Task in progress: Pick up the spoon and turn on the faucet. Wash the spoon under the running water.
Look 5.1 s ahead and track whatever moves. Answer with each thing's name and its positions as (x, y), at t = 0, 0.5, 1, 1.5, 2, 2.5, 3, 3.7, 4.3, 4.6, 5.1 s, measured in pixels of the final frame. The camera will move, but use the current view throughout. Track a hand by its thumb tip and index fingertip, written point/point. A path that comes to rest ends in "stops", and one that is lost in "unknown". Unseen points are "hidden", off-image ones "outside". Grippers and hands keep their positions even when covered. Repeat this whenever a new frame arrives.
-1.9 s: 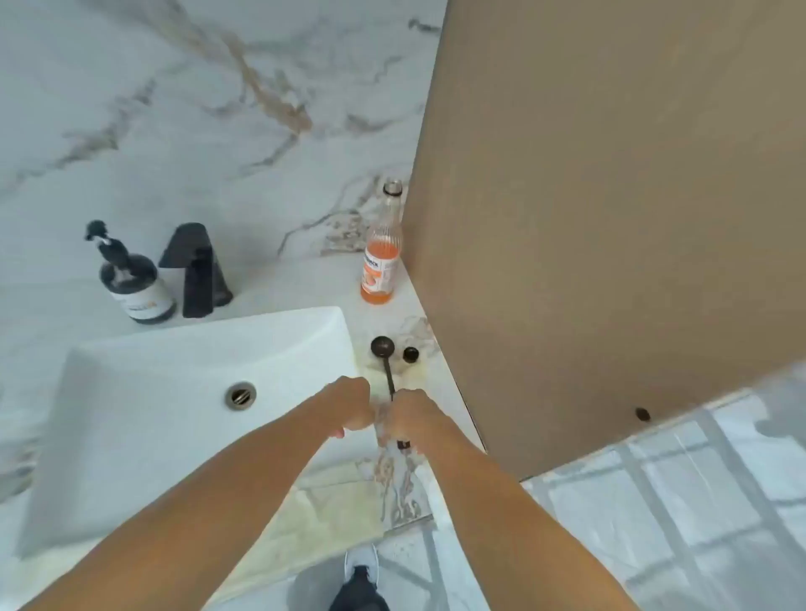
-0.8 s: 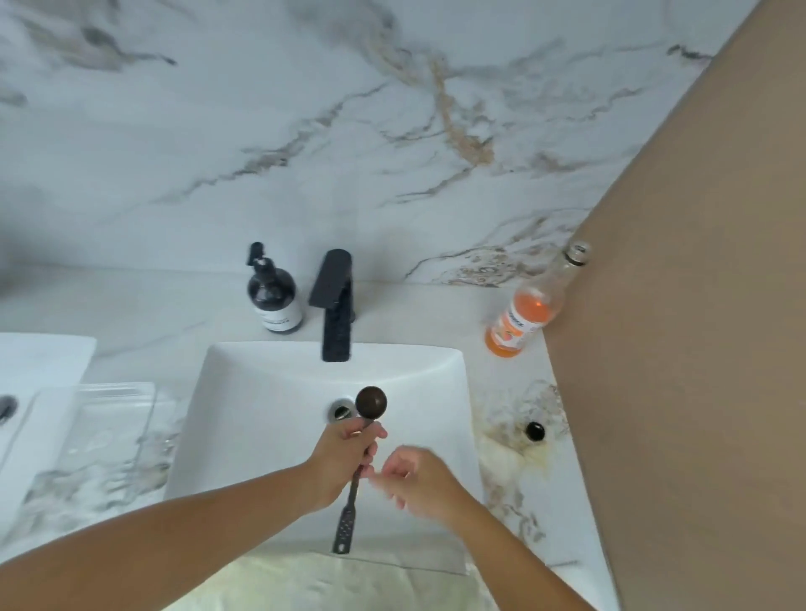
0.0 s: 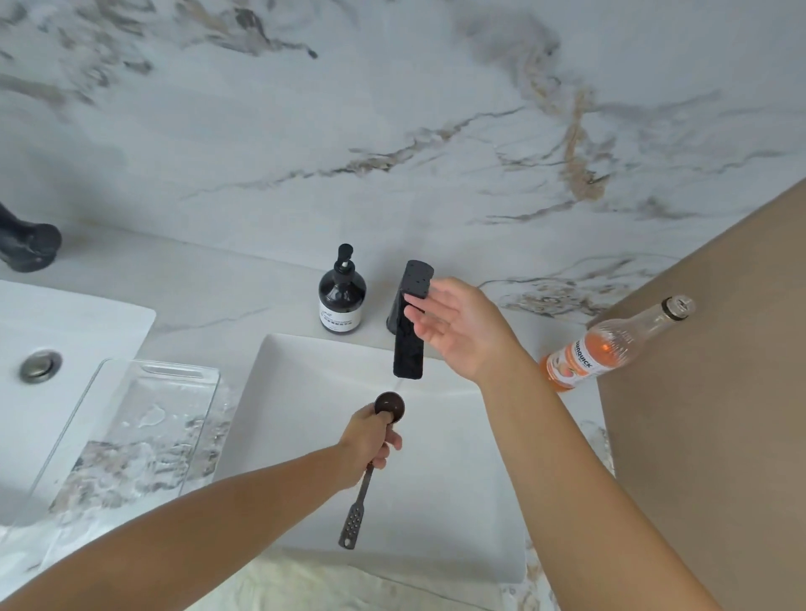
dark brown long-handled spoon: (369, 471) (412, 434) (418, 435) (434, 425) (434, 399) (451, 419) (443, 421) (441, 430) (436, 436) (426, 455) (428, 451)
left hand: (382, 422)/(394, 424) (411, 379)/(416, 383) (383, 400)/(404, 397) (373, 403)/(398, 399) (375, 401)/(385, 406) (400, 402)/(417, 396) (391, 400)/(407, 385) (404, 361)/(388, 386) (406, 357)/(419, 357) (419, 379)/(410, 381) (415, 377)/(421, 376)
right hand: (428, 286)/(415, 288) (408, 450)/(402, 477) (420, 439)/(441, 483) (439, 419)/(464, 455) (439, 394)/(461, 396) (459, 424)/(482, 450) (446, 419)/(462, 446) (446, 428)/(471, 467) (438, 422)/(462, 462) (429, 445)/(428, 484) (432, 454)/(431, 474)

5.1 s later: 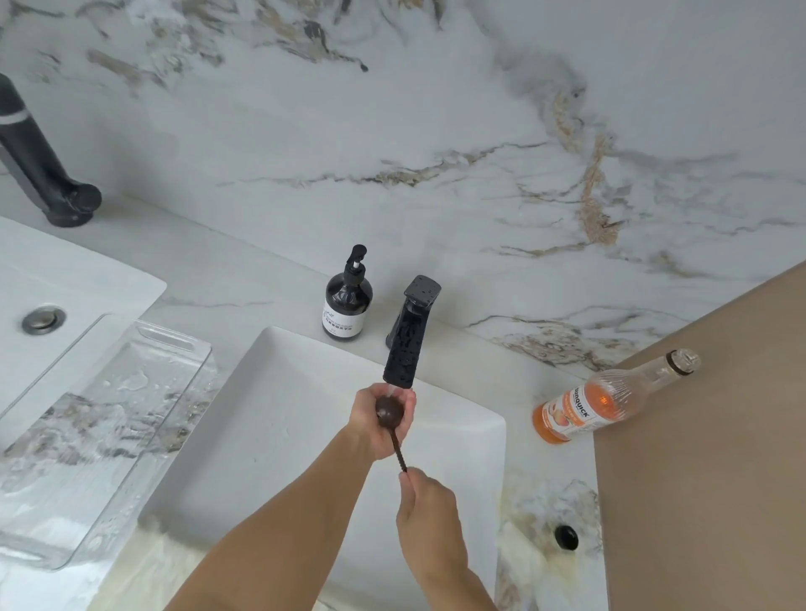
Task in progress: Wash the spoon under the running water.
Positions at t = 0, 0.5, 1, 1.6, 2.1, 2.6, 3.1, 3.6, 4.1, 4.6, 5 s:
dark brown long-handled spoon: (404, 470) (409, 472) (409, 459) (397, 459) (409, 446) (382, 443) (372, 444) (394, 460) (392, 464) (411, 445) (397, 439)
left hand: (405, 391)/(410, 391) (395, 389)/(411, 383) (412, 401)/(416, 380) (390, 397)/(394, 394) (404, 389)/(413, 398) (386, 387)/(396, 387) (389, 396)/(395, 393) (382, 387)/(406, 390) (402, 390)/(397, 393) (404, 385)/(407, 384) (397, 376)/(401, 376)
right hand: (408, 474)/(403, 496) (409, 466)/(391, 476) (414, 452)/(398, 465) (397, 438)/(399, 462) (410, 441)/(404, 459) (387, 443)/(375, 458) (372, 441)/(352, 448) (395, 455)/(383, 486) (393, 453)/(384, 466) (417, 459)/(409, 470) (404, 448)/(398, 464)

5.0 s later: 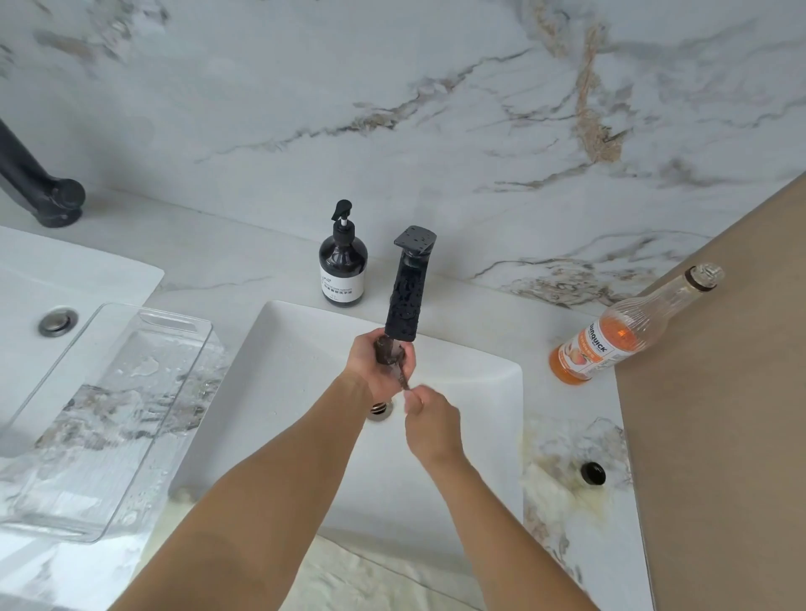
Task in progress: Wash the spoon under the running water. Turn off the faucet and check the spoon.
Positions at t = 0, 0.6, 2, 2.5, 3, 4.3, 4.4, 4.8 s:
dark brown long-handled spoon: (408, 394) (409, 417) (396, 421) (375, 444) (351, 425) (319, 376) (316, 365) (317, 352)
left hand: (401, 332)/(406, 332) (399, 347)/(402, 352) (397, 378)/(406, 366) (386, 396)/(397, 391) (379, 394)/(370, 437) (362, 369)/(328, 378) (349, 381)/(312, 390) (357, 350)/(318, 367)
right hand: (417, 403)/(411, 418) (404, 406)/(391, 417) (449, 278)/(437, 219) (412, 361)/(415, 359) (399, 390)/(390, 370) (415, 308)/(397, 309) (414, 305)/(397, 303) (457, 278)/(434, 278)

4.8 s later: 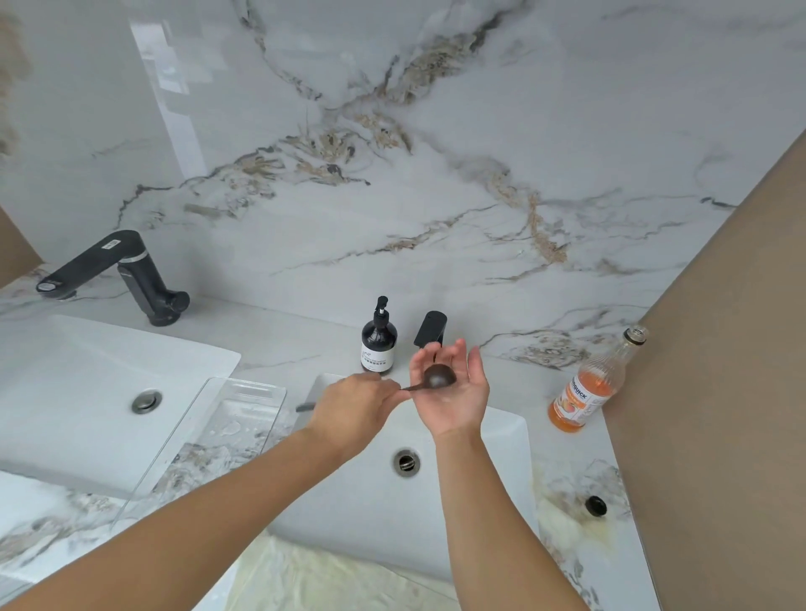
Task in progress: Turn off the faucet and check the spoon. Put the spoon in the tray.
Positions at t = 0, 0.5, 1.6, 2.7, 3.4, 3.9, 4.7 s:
dark brown long-handled spoon: (380, 393) (385, 445) (388, 410) (377, 411) (300, 417) (207, 465) (215, 471)
left hand: (407, 390)/(381, 403) (414, 414)/(403, 437) (393, 431)/(393, 441) (340, 436)/(340, 435) (281, 459)/(275, 466) (190, 507)/(185, 513) (198, 499)/(183, 503)
right hand: (466, 342)/(451, 342) (435, 348)/(433, 378) (377, 375)/(393, 379) (368, 409)/(371, 405) (293, 403)/(304, 408) (213, 460)/(203, 458) (213, 449)/(210, 457)

